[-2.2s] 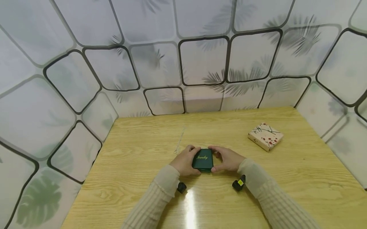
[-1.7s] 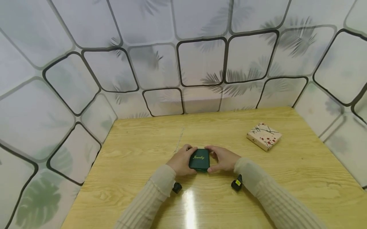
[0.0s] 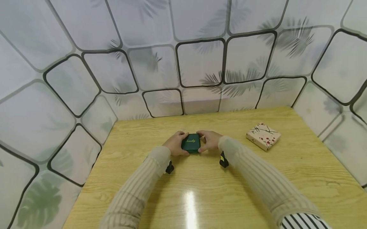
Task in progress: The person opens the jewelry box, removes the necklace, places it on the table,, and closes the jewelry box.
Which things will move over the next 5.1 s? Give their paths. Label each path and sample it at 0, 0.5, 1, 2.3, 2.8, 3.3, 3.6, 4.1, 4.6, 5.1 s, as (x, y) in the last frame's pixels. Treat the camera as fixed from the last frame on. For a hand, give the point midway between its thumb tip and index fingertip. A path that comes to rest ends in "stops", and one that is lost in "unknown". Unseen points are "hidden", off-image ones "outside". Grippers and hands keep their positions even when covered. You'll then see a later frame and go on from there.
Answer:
cream floral box lid: (264, 135) (264, 135) (264, 135) (264, 135) (264, 135) (264, 135) (264, 135) (263, 136) (260, 136) (249, 138)
black-lined box base with necklace: (263, 144) (263, 144) (263, 144) (263, 144) (263, 144) (263, 144) (263, 144) (260, 145) (258, 144) (247, 146)
left hand: (190, 143) (189, 142) (189, 143) (193, 141) (198, 141) (205, 142) (212, 142) unknown
right hand: (196, 141) (197, 141) (197, 141) (222, 131) (249, 127) (267, 132) (268, 134) (268, 136) (265, 137) (254, 138)

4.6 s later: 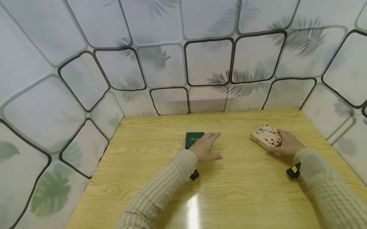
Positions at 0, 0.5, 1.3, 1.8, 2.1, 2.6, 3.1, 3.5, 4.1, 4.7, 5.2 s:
cream floral box lid: (267, 136) (255, 137) (239, 144) (234, 148) (231, 153) (228, 159) (226, 162) (221, 167) (218, 168) stops
black-lined box base with necklace: (264, 145) (253, 146) (236, 152) (230, 158) (229, 164) (228, 170) (227, 175) (223, 180) (220, 182) stops
left hand: (222, 145) (221, 146) (220, 148) (219, 149) (221, 150) (222, 156) (220, 161) (218, 165) (217, 167) stops
right hand: (271, 138) (260, 139) (243, 144) (238, 149) (234, 153) (231, 158) (230, 162) (226, 166) (219, 167) (217, 167) (216, 168)

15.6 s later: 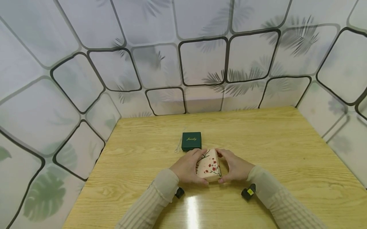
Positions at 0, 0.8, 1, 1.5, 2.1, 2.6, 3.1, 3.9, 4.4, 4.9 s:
cream floral box lid: (208, 164) (207, 164) (207, 164) (207, 163) (209, 160) (208, 159) (209, 159) (210, 161) (211, 161) (218, 152)
black-lined box base with necklace: (213, 180) (211, 180) (211, 180) (212, 180) (213, 178) (213, 178) (213, 179) (213, 179) (213, 179) (208, 172)
right hand: (216, 164) (215, 165) (215, 165) (216, 165) (216, 167) (216, 168) (216, 160) (216, 159) (217, 159) (226, 151)

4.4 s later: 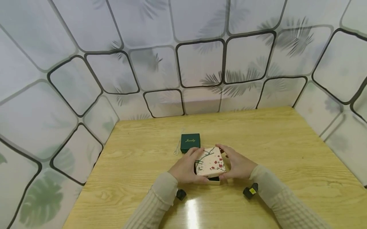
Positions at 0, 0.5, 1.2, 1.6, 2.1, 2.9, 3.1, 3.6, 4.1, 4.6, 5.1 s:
cream floral box lid: (210, 162) (217, 153) (228, 136) (233, 131) (241, 128) (247, 131) (248, 132) (248, 133) stops
black-lined box base with necklace: (213, 180) (208, 173) stops
left hand: (207, 162) (203, 161) (202, 168) stops
right hand: (216, 160) (224, 152) (237, 137) (241, 132) (250, 129) unknown

